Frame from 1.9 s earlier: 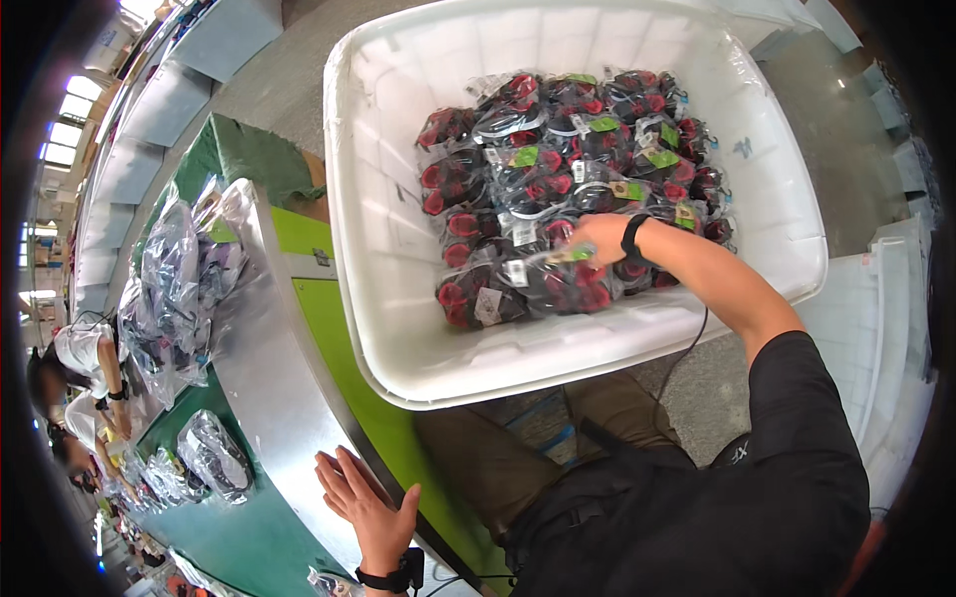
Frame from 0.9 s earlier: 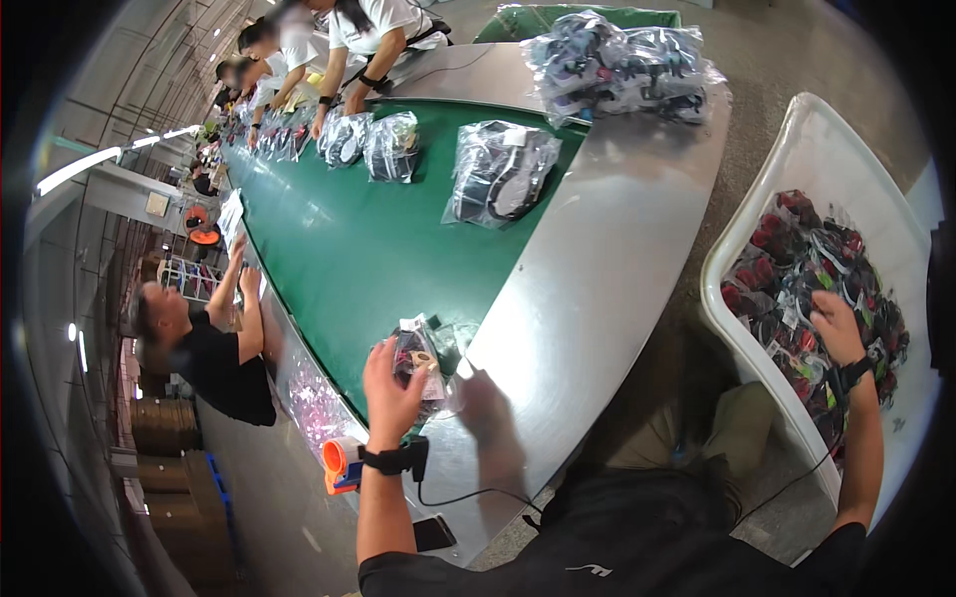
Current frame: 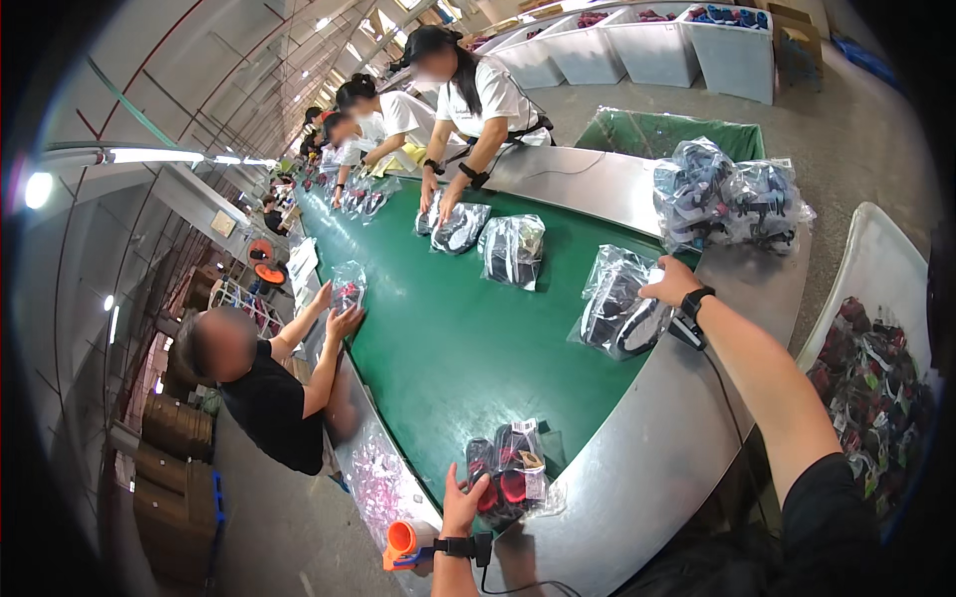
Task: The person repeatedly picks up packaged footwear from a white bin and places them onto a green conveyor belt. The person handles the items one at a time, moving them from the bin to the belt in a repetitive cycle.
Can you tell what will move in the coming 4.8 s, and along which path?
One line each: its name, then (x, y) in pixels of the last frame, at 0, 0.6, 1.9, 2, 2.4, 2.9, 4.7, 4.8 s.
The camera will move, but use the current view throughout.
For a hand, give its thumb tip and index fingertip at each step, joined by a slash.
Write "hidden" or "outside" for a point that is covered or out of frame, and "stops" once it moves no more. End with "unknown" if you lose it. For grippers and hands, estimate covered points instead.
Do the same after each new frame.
bagged black and red shoes: (511, 470) (522, 454) (654, 481) (656, 478) (675, 476) (750, 467) hidden hidden
bagged black and red shoes: (621, 301) (663, 409) (867, 371) (838, 392) (806, 416) stops
left hand: (484, 477)/(451, 465) (482, 460)/(477, 439) (615, 498)/(592, 456) (616, 498)/(592, 456) (639, 499)/(609, 460) (694, 499)/(667, 460) (559, 320)/(545, 311) (556, 312)/(541, 304)
right hand: (640, 294)/(660, 263) (711, 424)/(709, 416) (889, 377)/(890, 364) (858, 390)/(859, 375) (832, 413)/(832, 396) (712, 522)/(735, 484) (790, 470)/(808, 445) (790, 470)/(809, 445)

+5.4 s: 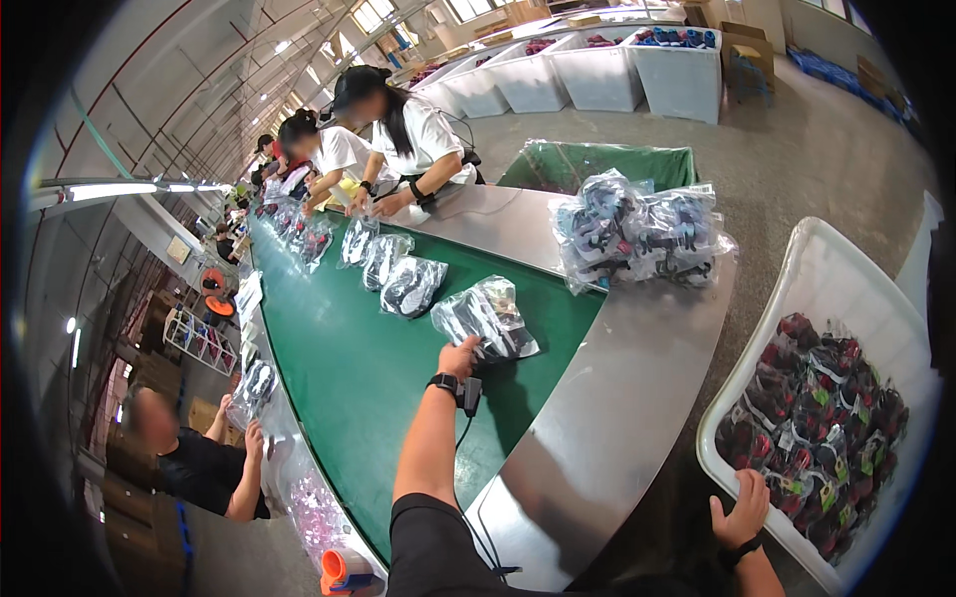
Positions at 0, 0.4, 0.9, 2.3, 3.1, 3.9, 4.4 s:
bagged black and red shoes: (485, 321) (525, 412) (578, 447) (819, 353) (786, 367) stops
bagged black and red shoes: (412, 285) (412, 285) (412, 285) (412, 285) (412, 285) (412, 285) (449, 301)
left hand: (478, 338)/(461, 343) (469, 411)/(470, 387) (533, 456)/(539, 437) (580, 508)/(582, 485) (580, 500)/(591, 486) (483, 341)/(472, 335) (482, 332)/(452, 308)
right hand: (717, 503)/(742, 474) (714, 499)/(740, 471) (680, 515)/(699, 486) (842, 392)/(840, 356) (738, 495)/(745, 470) (750, 477)/(749, 476) (747, 482)/(749, 479)

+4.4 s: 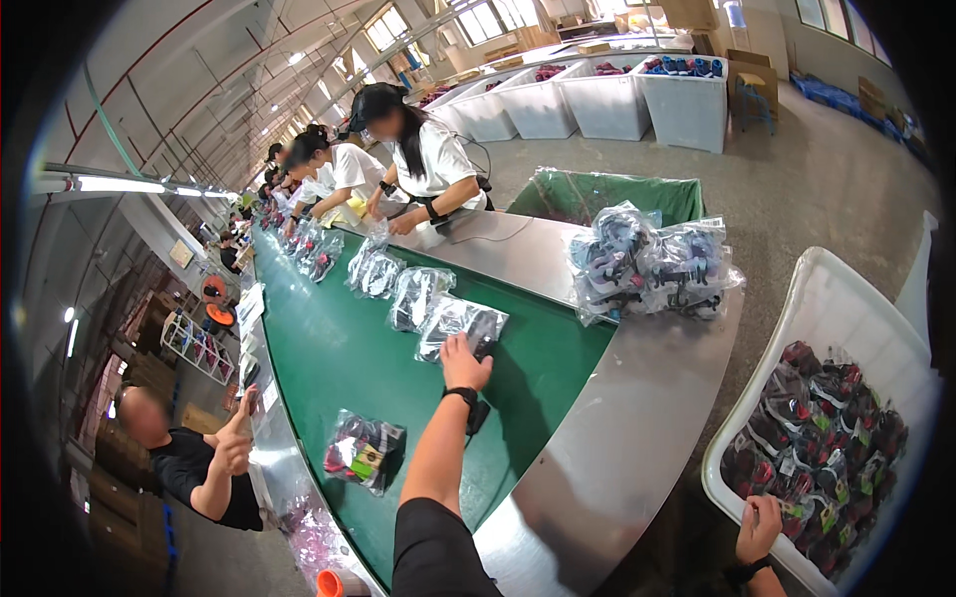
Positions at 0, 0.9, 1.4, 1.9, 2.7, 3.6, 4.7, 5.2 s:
bagged black and red shoes: (462, 328) (534, 433) (685, 538) (679, 543) (667, 545) (643, 531) (820, 340) (805, 352)
bagged black and red shoes: (364, 449) (364, 449) (364, 449) (364, 449) (364, 449) (364, 449) (364, 449) (406, 494)
left hand: (490, 359)/(460, 334) (470, 432)/(513, 421) (590, 533)/(634, 507) outside/(647, 523) outside/(677, 554) (654, 565)/(678, 538) (531, 573)/(538, 553) (390, 513)/(369, 500)
right hand: (750, 507)/(753, 504) (741, 508)/(750, 495) (724, 564)/(746, 518) (740, 550)/(747, 515) (746, 562)/(759, 509) (751, 570)/(785, 511) (846, 396)/(859, 355) (764, 533)/(771, 508)

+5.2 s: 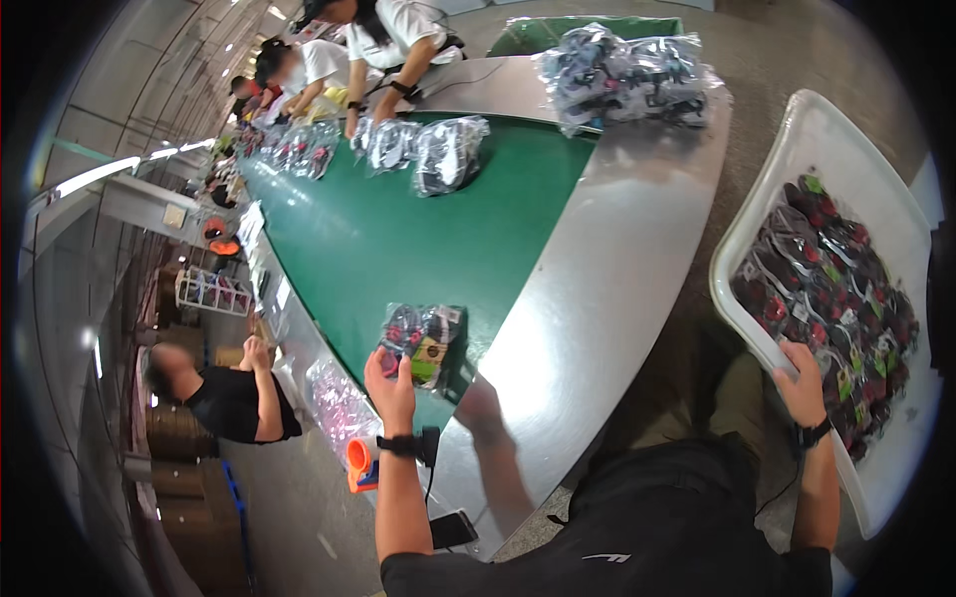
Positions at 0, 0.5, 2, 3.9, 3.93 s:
bagged black and red shoes: (418, 343) (451, 332) (745, 377) (770, 287) (769, 287)
left hand: (401, 361)/(380, 353) (418, 330)/(424, 339) (652, 359)/(634, 315) (592, 355)/(592, 336) (592, 355)/(592, 337)
right hand: (780, 372)/(786, 343) (774, 367)/(783, 348) (692, 402)/(699, 374) (791, 301)/(794, 295) (790, 305)/(795, 297)

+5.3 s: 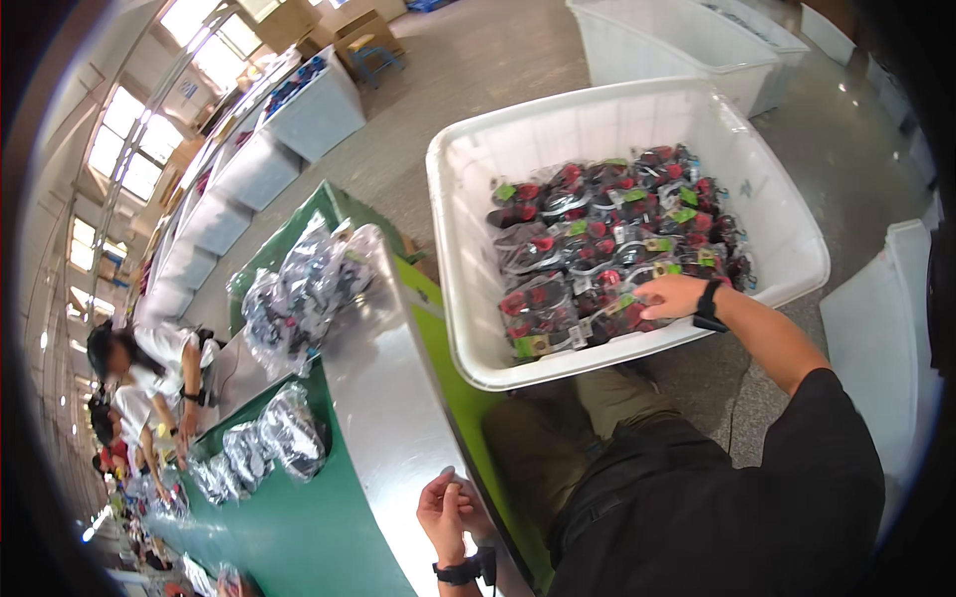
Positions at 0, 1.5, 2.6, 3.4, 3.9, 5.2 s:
bagged black and red shoes: (294, 430) (360, 449) (564, 476) (530, 258) stops
bagged black and red shoes: (248, 452) (248, 452) (248, 452) (248, 452) (248, 452) (319, 473)
left hand: (452, 485)/(449, 475) (354, 491)/(336, 478) (513, 497)/(508, 445) (422, 531)/(419, 514) (365, 497)/(363, 484) (308, 494)/(321, 464)
right hand: (645, 316)/(638, 290) (722, 312)/(716, 294) (566, 436)/(557, 433) (551, 248)/(565, 246) (563, 349)/(561, 340) (558, 344)/(559, 340)

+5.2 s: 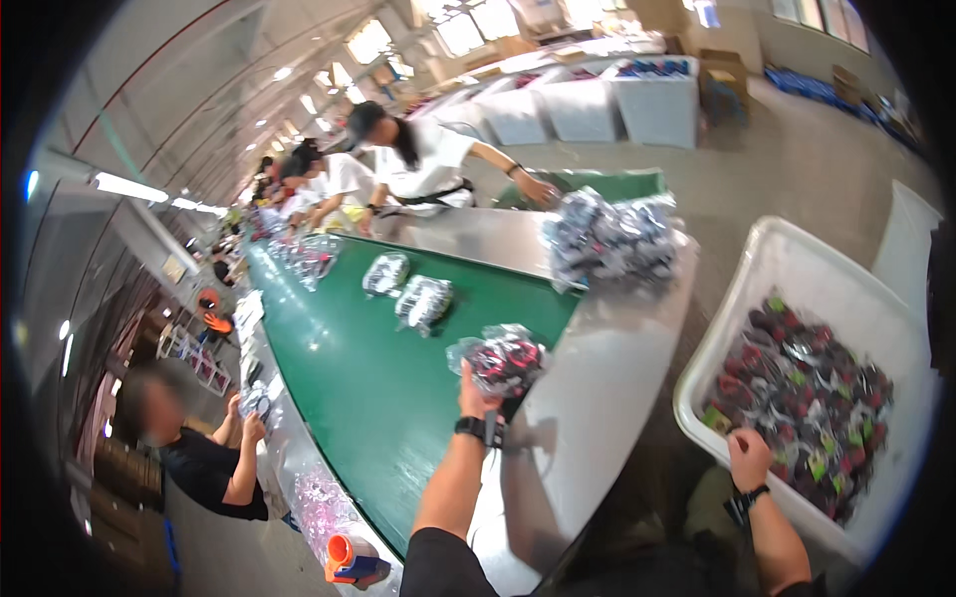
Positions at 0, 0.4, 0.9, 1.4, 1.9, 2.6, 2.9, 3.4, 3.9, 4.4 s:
bagged black and red shoes: (500, 361) (508, 363) (638, 446) (689, 458) (707, 529) (733, 482) (753, 478) (723, 526) (761, 575) hidden
left hand: (458, 363)/(490, 355) (472, 366)/(490, 356) (564, 440)/(586, 425) (596, 477)/(610, 440) (651, 472)/(657, 455) (639, 483)/(658, 456) (661, 509)/(665, 459) (634, 514)/(648, 487) (722, 489)/(732, 473) (705, 434)/(720, 412)
right hand: (734, 440)/(737, 438) (736, 439)/(737, 436) (716, 440)/(698, 436) (691, 496)/(710, 430) (721, 481)/(700, 479) (751, 497)/(741, 445) (734, 513)/(765, 427) (752, 464)/(720, 466) (783, 539)/(771, 530) unknown

